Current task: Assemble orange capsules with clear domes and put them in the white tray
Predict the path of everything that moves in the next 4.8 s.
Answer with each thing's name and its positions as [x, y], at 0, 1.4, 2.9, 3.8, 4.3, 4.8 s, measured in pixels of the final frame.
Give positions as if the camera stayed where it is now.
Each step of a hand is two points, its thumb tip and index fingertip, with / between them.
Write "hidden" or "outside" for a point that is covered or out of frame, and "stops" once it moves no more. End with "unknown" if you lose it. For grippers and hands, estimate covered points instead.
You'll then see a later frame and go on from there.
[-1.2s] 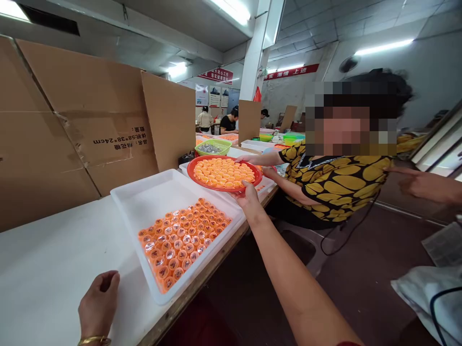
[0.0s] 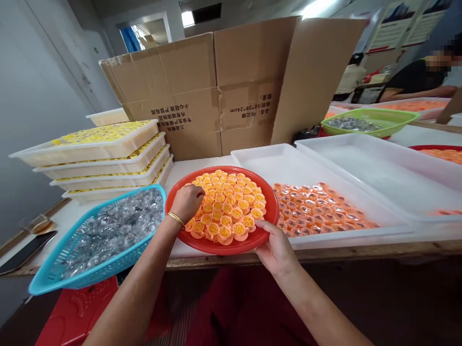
round red tray of orange capsules: [222, 209] [206, 204] [213, 203] stops
handful of clear domes: hidden hidden hidden [155, 189] [201, 196] [202, 204]
left hand: [201, 195]/[206, 198] [193, 231]/[194, 219] [148, 219]/[148, 207] [169, 190]/[166, 190] [204, 196]/[203, 191] [204, 211]/[206, 210]
right hand: [252, 220]/[251, 207] [225, 214]/[228, 206] [234, 223]/[230, 209] [239, 219]/[237, 209] [240, 219]/[236, 221] [242, 218]/[236, 214]

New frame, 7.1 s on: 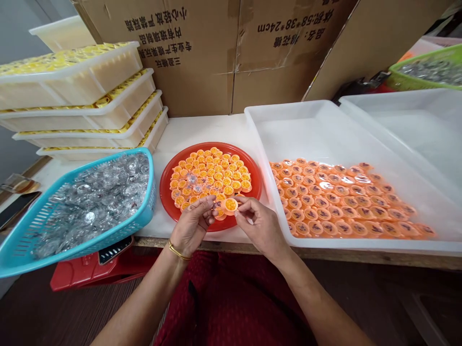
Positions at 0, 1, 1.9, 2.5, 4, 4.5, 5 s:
orange capsule: [230, 205] [229, 207] [230, 207] [239, 200] [351, 147] [351, 151] [363, 155]
clear printed dome: [217, 207] [225, 206] [231, 206] [240, 198] [344, 148] [343, 151] hidden
left hand: [214, 201]/[215, 197] [226, 204]/[225, 198] [232, 201]/[233, 201] [237, 205]/[231, 216] unknown
right hand: [235, 211]/[238, 214] [235, 214]/[238, 219] [234, 210]/[236, 207] [237, 205]/[237, 192] [343, 139]/[345, 140] [344, 147]/[347, 144] [347, 150]/[349, 147]

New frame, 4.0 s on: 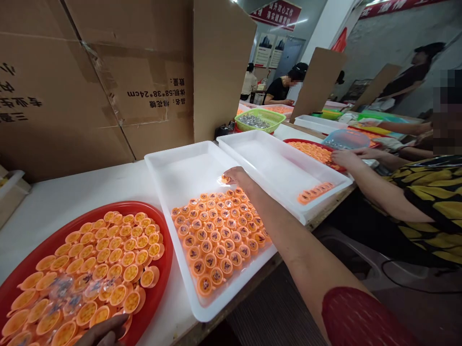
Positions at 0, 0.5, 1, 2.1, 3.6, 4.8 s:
clear printed dome: [225, 178] [226, 180] hidden [233, 184] stops
orange capsule: hidden hidden hidden [139, 284] [109, 319] [113, 315]
clear printed dome: hidden hidden hidden hidden outside [79, 342]
right hand: [221, 172]/[224, 172] [225, 177]/[227, 174] [226, 180]/[227, 177] [141, 290]/[137, 275] [103, 335]/[101, 312] [108, 328]/[106, 303]

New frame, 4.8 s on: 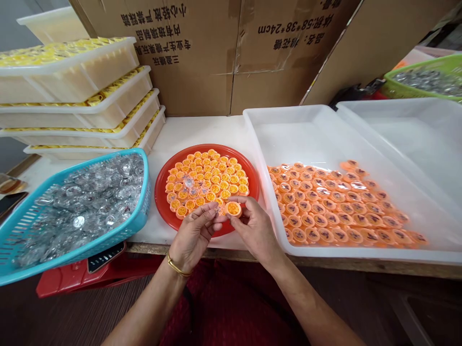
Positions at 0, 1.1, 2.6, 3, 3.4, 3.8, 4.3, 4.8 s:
orange capsule: [232, 208] [226, 208] [274, 199] [276, 201] [271, 201] [257, 201] [251, 206] [250, 205]
clear printed dome: [219, 209] [214, 209] hidden hidden hidden [250, 198] [250, 202] [249, 204]
left hand: [217, 210]/[216, 205] [211, 207]/[209, 203] [260, 203]/[248, 210] [252, 202]/[248, 208] [277, 201]/[279, 204] [252, 190]/[253, 184] [250, 201]/[251, 194] [256, 203]/[253, 198]
right hand: [230, 212]/[228, 199] [224, 214]/[223, 200] [268, 203]/[273, 193] [272, 205]/[274, 196] [266, 206]/[266, 195] [252, 204]/[253, 197] [245, 209]/[244, 198] [248, 208]/[244, 197]

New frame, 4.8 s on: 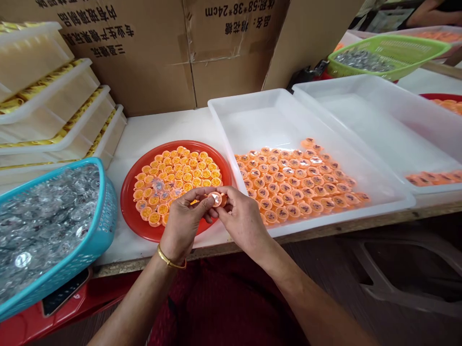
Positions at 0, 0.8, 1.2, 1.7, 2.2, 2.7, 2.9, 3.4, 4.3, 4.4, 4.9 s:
orange capsule: [216, 200] [218, 196] [220, 204] [296, 135] [302, 141] [299, 145] stops
clear printed dome: [215, 199] [218, 193] [220, 201] [296, 133] [302, 139] [298, 144] stops
left hand: [219, 197]/[218, 192] [217, 207]/[210, 196] [217, 216]/[209, 210] [208, 199]/[206, 192] unknown
right hand: [216, 203]/[211, 193] [214, 206]/[210, 189] [217, 200]/[211, 192] [288, 133]/[284, 133] [298, 136]/[301, 133] [288, 125]/[286, 130] [240, 164]/[238, 163] [217, 191]/[216, 180] [225, 191]/[219, 171] [223, 191]/[218, 171] [224, 194]/[218, 177]

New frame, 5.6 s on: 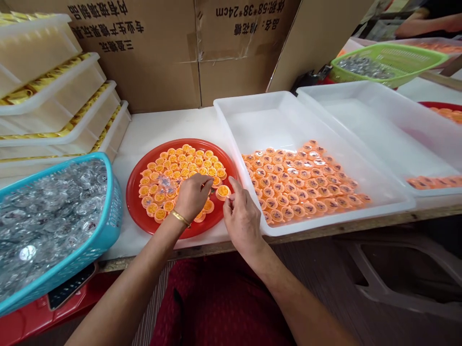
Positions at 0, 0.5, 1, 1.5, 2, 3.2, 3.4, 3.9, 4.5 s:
orange capsule: [223, 192] [224, 194] [216, 197] [225, 212] [223, 203] [223, 204] [223, 203] [223, 202] [225, 197]
clear printed dome: hidden hidden hidden hidden hidden [209, 204] [209, 205] [212, 205] [220, 201]
left hand: [214, 182]/[217, 186] [218, 186]/[222, 187] [213, 190]/[217, 192] [207, 205]/[210, 202] [182, 199]/[176, 196] [206, 204]/[206, 197] [206, 204]/[207, 198] [209, 203]/[211, 199] [219, 204]/[218, 194]
right hand: [231, 199]/[228, 178] [232, 200]/[229, 180] [224, 203]/[217, 188] [219, 216]/[218, 206] [219, 206]/[220, 197] [220, 209]/[220, 196] [223, 208]/[220, 195] [222, 207]/[220, 194] [225, 201]/[223, 189]

